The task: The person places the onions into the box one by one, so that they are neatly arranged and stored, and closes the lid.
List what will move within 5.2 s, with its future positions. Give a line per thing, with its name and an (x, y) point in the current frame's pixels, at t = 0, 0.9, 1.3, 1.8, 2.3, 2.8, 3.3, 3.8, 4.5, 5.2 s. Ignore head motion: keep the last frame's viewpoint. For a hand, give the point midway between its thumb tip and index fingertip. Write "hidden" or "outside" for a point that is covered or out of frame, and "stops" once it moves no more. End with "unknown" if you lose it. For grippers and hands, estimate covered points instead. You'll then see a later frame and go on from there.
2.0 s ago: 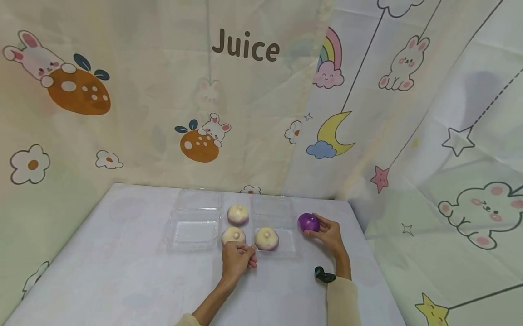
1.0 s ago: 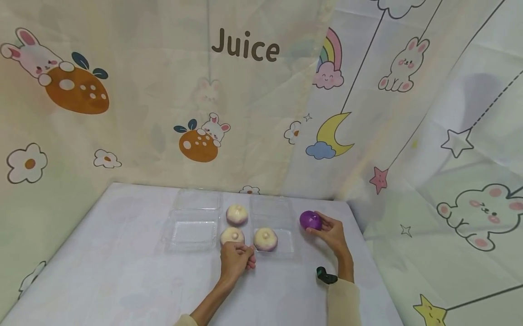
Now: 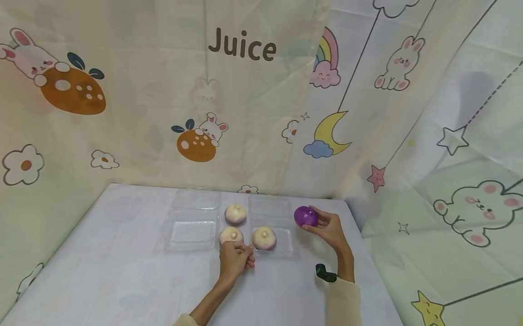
purple onion: (306, 216) (298, 221) (296, 223) (296, 225) (293, 227) (291, 230) (289, 232) stops
right hand: (309, 218) (300, 222) (298, 224) (298, 225) (295, 228) (294, 230) (292, 232) (289, 232) stops

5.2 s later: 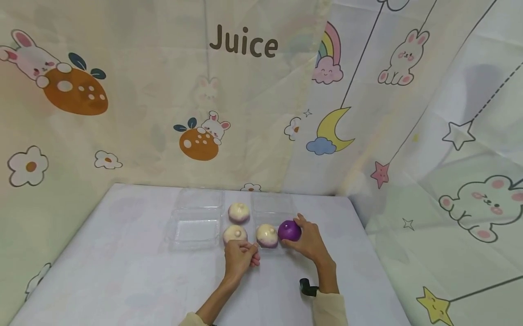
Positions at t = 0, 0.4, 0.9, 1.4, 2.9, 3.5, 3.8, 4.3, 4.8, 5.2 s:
right hand: (290, 232) (289, 233) (291, 231) (290, 233) (304, 213) (305, 210) (301, 208) (301, 204) (303, 202) (305, 201)

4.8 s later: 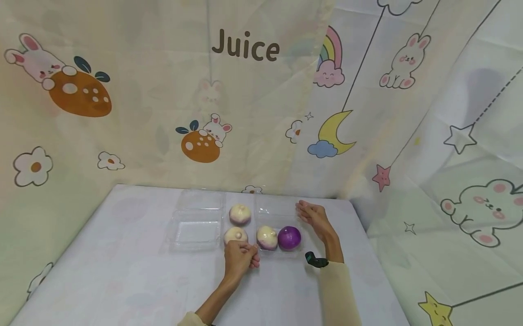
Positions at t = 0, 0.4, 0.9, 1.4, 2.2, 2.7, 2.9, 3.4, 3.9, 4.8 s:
right hand: (304, 204) (305, 203) (307, 202) (310, 201) (310, 204) (310, 208) (310, 210) (309, 213) (308, 218) (307, 223)

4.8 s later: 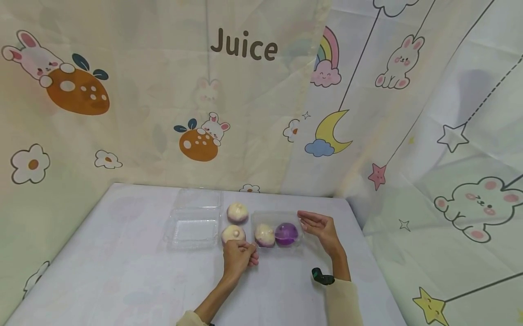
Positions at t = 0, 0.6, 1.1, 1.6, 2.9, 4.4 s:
right hand: (304, 222) (304, 223) (304, 224) (304, 225) (314, 223) (307, 250)

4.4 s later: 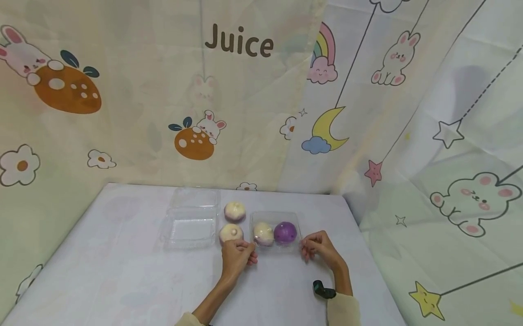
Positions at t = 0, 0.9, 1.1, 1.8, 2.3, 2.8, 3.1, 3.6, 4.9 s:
purple onion: (285, 233) (285, 232) (285, 232) (286, 227) (286, 222) stops
clear plastic clamshell box: (275, 232) (276, 231) (277, 231) (277, 226) (276, 221) stops
white onion with purple base: (263, 234) (264, 233) (264, 232) (265, 226) (265, 222) stops
left hand: (256, 248) (257, 248) (256, 247) (258, 239) (258, 234) (258, 230) (258, 229) (257, 229) (221, 221)
right hand: (305, 248) (304, 248) (304, 248) (303, 241) (303, 235) (303, 232) (302, 232) (302, 232) (311, 224)

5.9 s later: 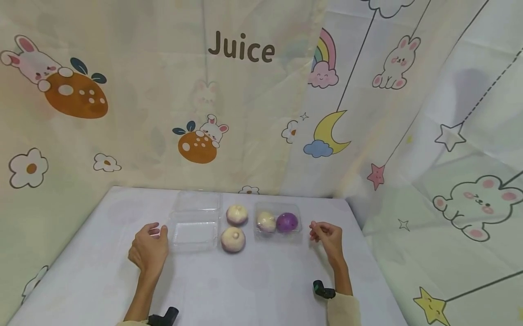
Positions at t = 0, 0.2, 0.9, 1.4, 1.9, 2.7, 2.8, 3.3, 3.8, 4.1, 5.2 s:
right hand: (314, 226) (314, 225) (309, 221) (300, 219) (292, 220) (275, 221) (274, 222) (263, 225) (254, 229) (249, 231) (237, 238)

